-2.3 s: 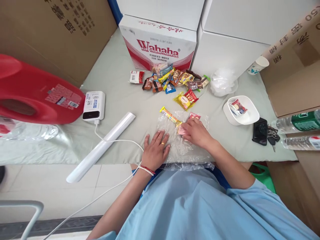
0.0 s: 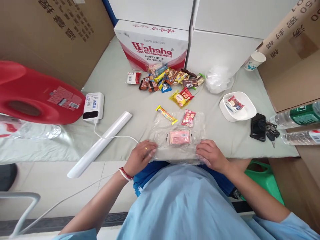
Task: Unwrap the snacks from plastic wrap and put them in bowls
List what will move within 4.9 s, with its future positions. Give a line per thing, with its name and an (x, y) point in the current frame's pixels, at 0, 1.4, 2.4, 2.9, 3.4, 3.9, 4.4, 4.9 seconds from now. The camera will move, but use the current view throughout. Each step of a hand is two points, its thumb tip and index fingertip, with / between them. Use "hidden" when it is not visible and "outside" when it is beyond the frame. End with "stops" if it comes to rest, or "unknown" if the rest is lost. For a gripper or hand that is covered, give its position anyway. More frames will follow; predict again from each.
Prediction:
pink snack packet: (179, 137) (175, 135) (180, 137) (181, 136) (173, 133) (182, 141) (196, 145) (237, 109)
clear plastic wrap sheet: (178, 141) (175, 133) (186, 137) (185, 137) (172, 134) (181, 141) (196, 144) (238, 109)
left hand: (154, 150)/(157, 150) (175, 139)/(176, 142) (177, 135)/(181, 137) (177, 144)/(180, 132) (173, 146)/(178, 138) (181, 142)/(182, 136) (197, 174)/(210, 162) (158, 144)/(159, 138)
right hand: (200, 155)/(195, 154) (179, 141)/(174, 139) (181, 152)/(174, 148) (198, 139)/(197, 137) (178, 130)/(178, 132) (190, 135)/(187, 137) (202, 152)/(201, 148) (240, 108)/(240, 108)

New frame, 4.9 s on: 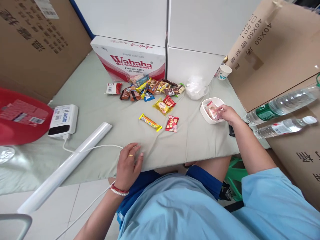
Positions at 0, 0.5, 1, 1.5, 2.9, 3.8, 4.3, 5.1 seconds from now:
clear plastic wrap sheet: hidden hidden hidden (187, 87) (169, 147) (167, 149) (171, 144) (168, 149)
left hand: (141, 154)/(142, 147) (144, 152)/(144, 147) (143, 152)/(144, 147) (142, 152)/(143, 148) (158, 149)/(157, 152) (127, 151)/(123, 152) (151, 161)/(153, 160) (143, 146)/(147, 150)
right hand: (218, 111)/(217, 111) (214, 102)/(212, 100) (203, 69)/(204, 70) (187, 84)/(185, 86) (177, 151)/(173, 151) (194, 137)/(196, 140) (198, 128)/(201, 128) (175, 160)/(169, 161)

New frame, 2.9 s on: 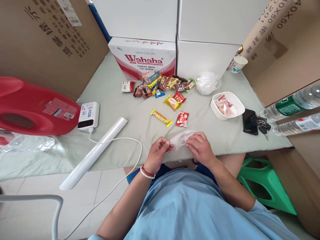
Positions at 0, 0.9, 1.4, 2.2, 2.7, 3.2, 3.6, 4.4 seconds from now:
clear plastic wrap sheet: (181, 141) (178, 142) (182, 137) (180, 142) (177, 139) (183, 143) (174, 142) (172, 143)
yellow cake packet: (173, 103) (173, 103) (173, 103) (173, 103) (173, 103) (173, 103) (173, 103) (181, 102)
left hand: (171, 141)/(169, 145) (142, 142)/(139, 143) (163, 153)/(165, 152) (157, 139)/(160, 142) (144, 127)/(143, 128) (175, 136)/(179, 130) (161, 146)/(160, 134) (156, 144)/(157, 133)
right hand: (188, 144)/(185, 145) (206, 131)/(208, 135) (210, 122)/(213, 122) (187, 153)/(181, 154) (191, 159)/(184, 161) (200, 160)/(195, 164) (210, 133)/(203, 135) (188, 106)/(183, 99)

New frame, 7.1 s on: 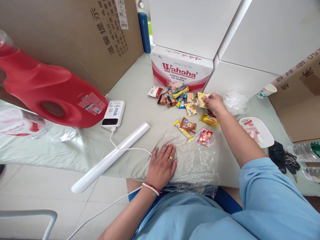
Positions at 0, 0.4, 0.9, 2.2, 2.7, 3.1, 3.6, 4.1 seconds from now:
clear plastic wrap sheet: (191, 162) (191, 162) (191, 162) (184, 158) (186, 163) (185, 165) (187, 166) (188, 156)
yellow snack packet with dark stripe: (202, 100) (187, 112) (180, 118) (189, 164) (189, 157) (185, 159) (189, 161) (189, 161)
right hand: (200, 98)/(203, 99) (186, 112)/(191, 112) (178, 123)/(181, 116) (195, 173)/(184, 157) (193, 164)/(186, 149) (186, 169)/(183, 150) (216, 195)/(204, 188) (217, 161)/(215, 161)

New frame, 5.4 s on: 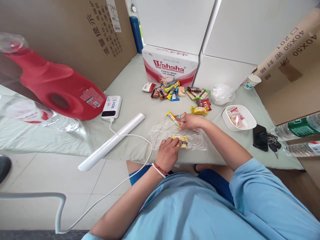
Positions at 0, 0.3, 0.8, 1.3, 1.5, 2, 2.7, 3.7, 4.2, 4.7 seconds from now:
clear plastic wrap sheet: (181, 138) (178, 139) (177, 140) (173, 141) (172, 142) (178, 139) (187, 141) (184, 141) (227, 127) (248, 120)
yellow snack packet with dark stripe: (180, 141) (180, 141) (179, 140) (177, 142) (177, 142) (178, 139) (179, 137) (184, 141) (226, 127) (247, 121)
left hand: (178, 146)/(183, 142) (178, 146)/(183, 141) (167, 148)/(174, 146) (158, 145)/(159, 150) (157, 136)/(158, 139) (175, 141)/(174, 141) (181, 148)/(184, 140) (185, 157)/(192, 151) (169, 153)/(174, 151) (166, 151)/(171, 148)
right hand: (180, 130)/(184, 128) (178, 128)/(175, 130) (180, 151)/(171, 146) (180, 147)/(172, 149) (180, 146)/(172, 149) (179, 148)/(176, 152) (193, 138)/(194, 138) (193, 141)/(187, 140) (232, 130)/(230, 124) (250, 123)/(249, 121)

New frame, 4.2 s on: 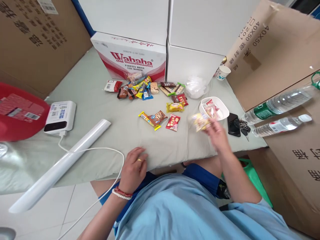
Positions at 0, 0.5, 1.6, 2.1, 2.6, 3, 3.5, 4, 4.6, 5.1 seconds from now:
clear plastic wrap sheet: (199, 122) (221, 111) hidden hidden hidden (221, 111) stops
yellow snack packet with dark stripe: (200, 122) (221, 111) hidden hidden hidden (221, 111) stops
clear plastic wrap sheet: hidden hidden hidden hidden hidden (188, 104) (169, 143) (173, 145) (174, 141) (174, 142)
left hand: (145, 160)/(150, 157) (142, 158)/(147, 153) (137, 155)/(144, 155) (136, 155)/(143, 157) (137, 156)/(143, 156) (138, 156)/(144, 156) (168, 144)/(167, 146) (166, 145)/(163, 147) (173, 155)/(166, 144) (181, 158)/(178, 149)
right hand: (207, 124)/(205, 118) (224, 113)/(224, 111) (206, 103)/(205, 101) (203, 74)/(201, 74) unknown

